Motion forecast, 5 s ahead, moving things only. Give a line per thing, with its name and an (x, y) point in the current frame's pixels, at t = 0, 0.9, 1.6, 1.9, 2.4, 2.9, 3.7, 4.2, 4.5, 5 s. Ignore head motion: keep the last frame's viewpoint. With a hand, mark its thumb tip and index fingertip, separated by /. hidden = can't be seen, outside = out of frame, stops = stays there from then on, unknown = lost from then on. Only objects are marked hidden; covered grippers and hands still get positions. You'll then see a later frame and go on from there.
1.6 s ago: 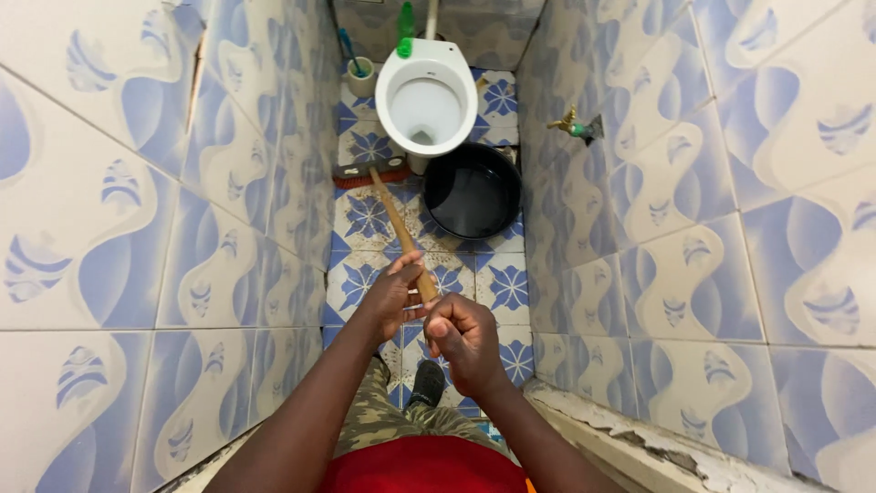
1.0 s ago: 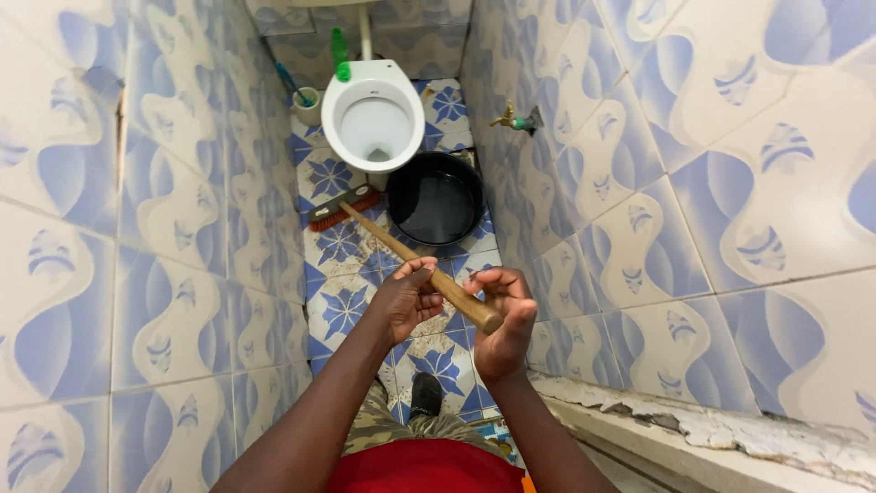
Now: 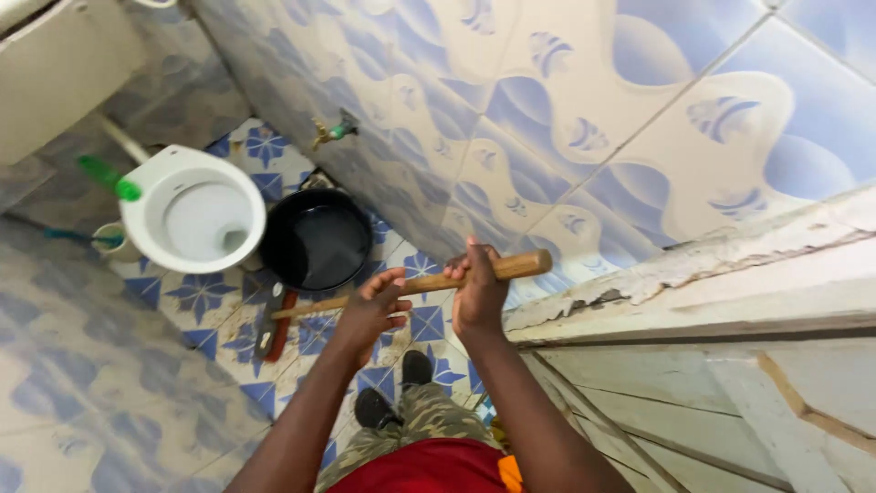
wooden-handled broom with red bristles: (408, 286) (462, 275) (422, 290) (441, 287) (489, 288) (466, 277) (322, 327) (275, 326) (276, 341) (232, 361)
left hand: (402, 281)/(405, 272) (450, 243)/(464, 256) (409, 244)/(426, 264) (417, 237)/(434, 259) (453, 248)/(465, 273) (447, 242)/(455, 274) (344, 299)/(345, 339) (313, 318)/(332, 335) (309, 347)/(315, 360) (244, 393)/(241, 389)
right hand: (473, 241)/(473, 258) (541, 239)/(535, 248) (473, 280)/(456, 280) (519, 267)/(506, 270) (568, 289)/(557, 288) (523, 309)/(528, 310) (327, 394)/(339, 388) (279, 363)/(271, 359) (231, 369)/(232, 362) (140, 380)/(145, 380)

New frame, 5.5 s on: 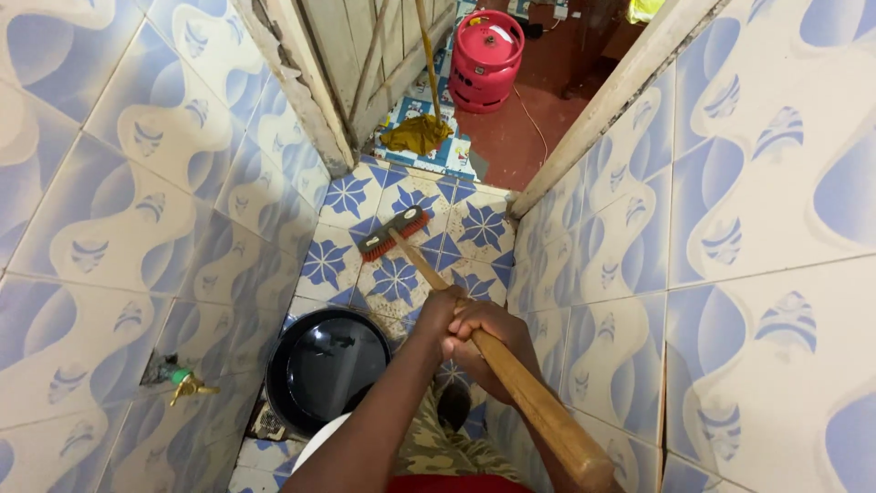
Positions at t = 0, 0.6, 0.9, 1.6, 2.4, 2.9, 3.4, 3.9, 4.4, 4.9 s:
wooden-handled broom with red bristles: (438, 283) (446, 295) (448, 297) (441, 284) (463, 215) (482, 161) (455, 96) (398, 87) (358, 75) (356, 14)
left hand: (464, 285)/(464, 295) (473, 303)/(471, 316) (477, 307)/(471, 313) (451, 292)/(460, 309) (468, 223)/(477, 229) (468, 195)/(467, 185) (437, 133)/(433, 136) (386, 100)/(386, 109) (345, 79)/(368, 84) (331, 40)/(357, 51)
right hand: (450, 346)/(465, 340) (453, 356)/(459, 364) (459, 359)/(464, 362) (442, 332)/(450, 334) (475, 230)/(478, 224) (499, 150)/(495, 160) (471, 76)/(467, 85) (404, 50)/(396, 68) (361, 39)/(359, 51) (348, 10)/(347, 17)

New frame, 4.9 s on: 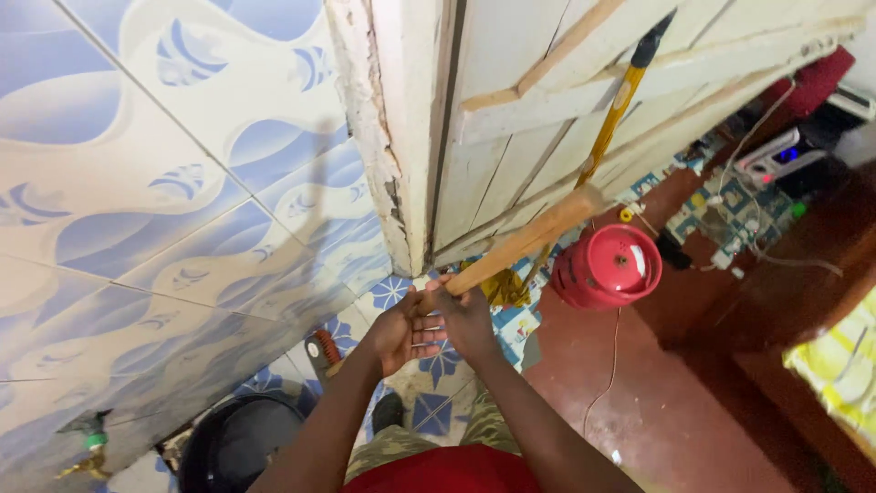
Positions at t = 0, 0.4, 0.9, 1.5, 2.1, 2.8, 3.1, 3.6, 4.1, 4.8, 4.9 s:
wooden-handled broom with red bristles: (445, 290) (461, 293) (414, 340) (420, 357) (516, 354) (557, 430) (590, 442) (606, 434) (610, 402) (594, 409) (581, 414)
left hand: (409, 290)/(433, 299) (443, 279)/(461, 283) (426, 314)/(404, 317) (422, 328)/(406, 333) (496, 323)/(487, 328) (550, 412)/(534, 387) (562, 398)/(537, 400) (574, 389)/(557, 400) (574, 386)/(560, 381) (565, 395)/(553, 381) (565, 395)/(553, 386)
right hand: (437, 287)/(437, 284) (462, 286)/(458, 287) (447, 329)/(449, 330) (471, 346)/(473, 340) (576, 316)/(572, 312) (603, 403)/(597, 401) (680, 422)/(662, 412) (696, 411)/(690, 400) (699, 379)/(683, 362) (669, 382)/(665, 372) (655, 386)/(651, 379)

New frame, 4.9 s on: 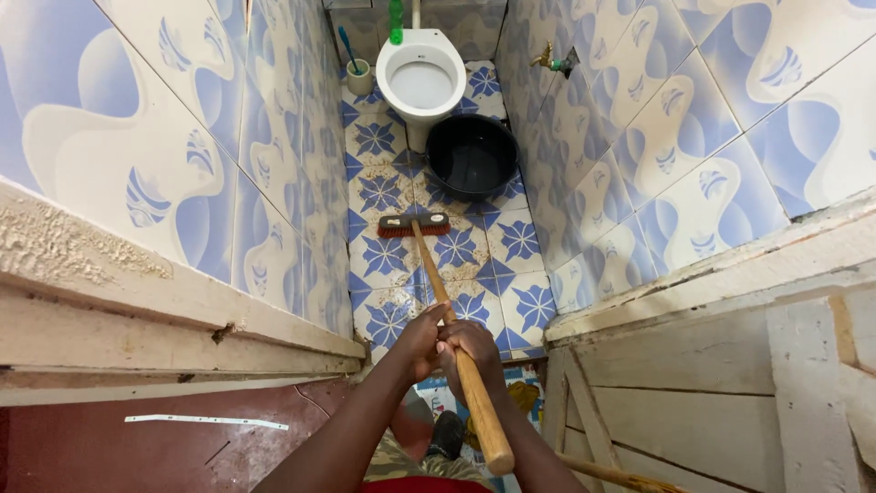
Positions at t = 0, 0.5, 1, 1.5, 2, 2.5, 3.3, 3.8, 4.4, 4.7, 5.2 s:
wooden-handled broom with red bristles: (438, 289) (438, 289) (440, 292) (448, 300) (458, 295) (503, 304) (480, 320) (454, 320) (453, 321) (441, 320) (445, 326)
left hand: (442, 308)/(450, 310) (441, 306)/(448, 308) (438, 307)/(445, 303) (440, 311)/(447, 312) (450, 315)/(457, 319) (478, 315)/(483, 314) (463, 320)/(471, 321) (468, 326)/(464, 323) (470, 327)/(479, 328) (460, 320)/(465, 320) (463, 337)/(464, 328)
right hand: (440, 343)/(445, 346) (439, 336)/(443, 339) (434, 334)/(441, 337) (446, 337)/(452, 342) (462, 332)/(469, 326) (533, 313)/(533, 313) (494, 331)/(497, 329) (462, 342)/(465, 339) (475, 349)/(473, 340) (456, 368)/(459, 369) (459, 371)/(467, 375)

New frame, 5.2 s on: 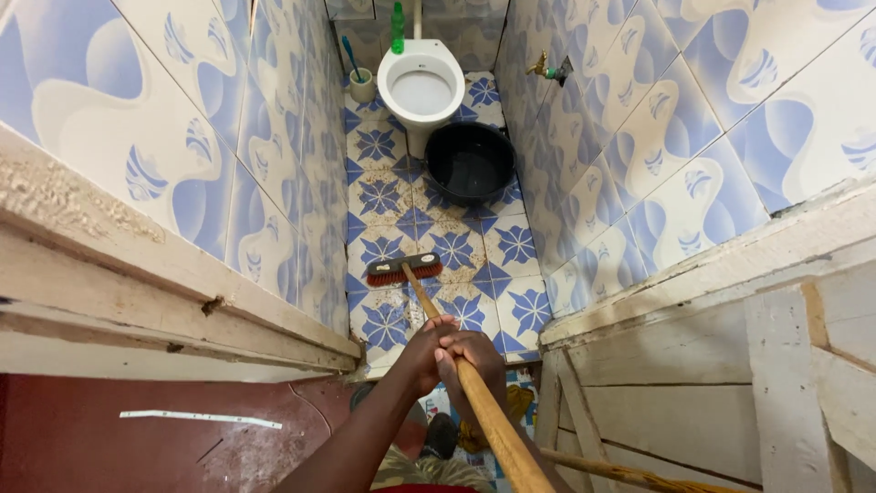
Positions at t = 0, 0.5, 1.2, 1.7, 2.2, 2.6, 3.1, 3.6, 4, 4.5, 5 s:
wooden-handled broom with red bristles: (431, 312) (426, 318) (384, 356) (382, 366) (389, 364) (394, 364) (400, 359) (404, 358) (409, 359) (413, 357) (420, 364)
left hand: (451, 325)/(452, 318) (446, 334)/(447, 322) (411, 385)/(424, 373) (411, 386)/(422, 377) (412, 384)/(421, 379) (414, 379)/(418, 381) (421, 371)/(419, 390) (426, 374)/(429, 401) (426, 373)/(435, 384) (424, 367)/(428, 380) (411, 343)/(431, 356)
right hand: (440, 351)/(449, 355) (430, 361)/(440, 367) (349, 426)/(361, 437) (330, 455)/(350, 465) (339, 446)/(349, 458) (349, 439)/(357, 450) (356, 435)/(366, 443) (349, 445)/(364, 455) (362, 425)/(375, 438) (364, 424)/(376, 439) (381, 410)/(388, 424)

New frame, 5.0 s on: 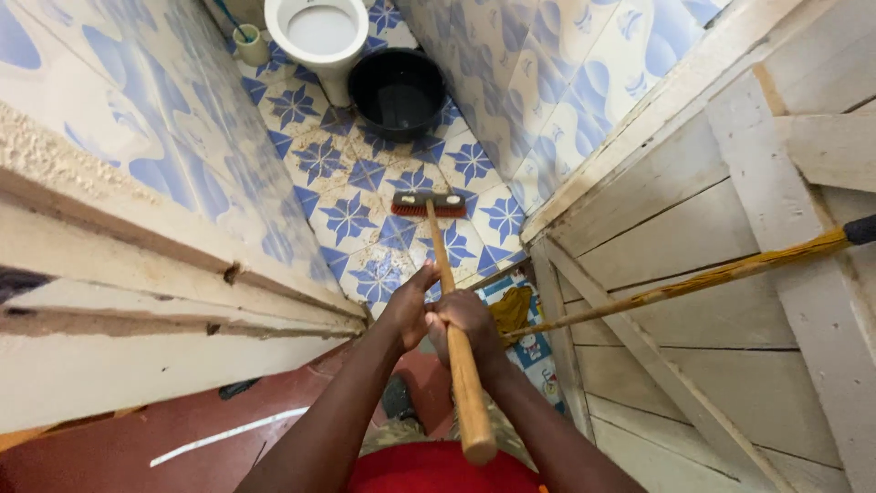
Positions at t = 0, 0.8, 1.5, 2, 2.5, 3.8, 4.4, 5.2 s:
wooden-handled broom with red bristles: (445, 274) (449, 273) (457, 270) (473, 266) (472, 255) (511, 198) (507, 191) (496, 192)
left hand: (426, 263)/(446, 271) (425, 274)/(446, 288) (442, 273)/(456, 282) (440, 273)/(457, 286) (445, 265)/(462, 278) (488, 213)/(502, 229) (489, 203)/(498, 216) (505, 215)/(507, 221)
right hand: (431, 319)/(442, 328) (429, 324)/(441, 331) (435, 324)/(444, 328) (453, 314)/(462, 316) (454, 302)/(461, 305) (505, 237)/(517, 240) (506, 220)/(516, 226) (498, 231)/(515, 235)

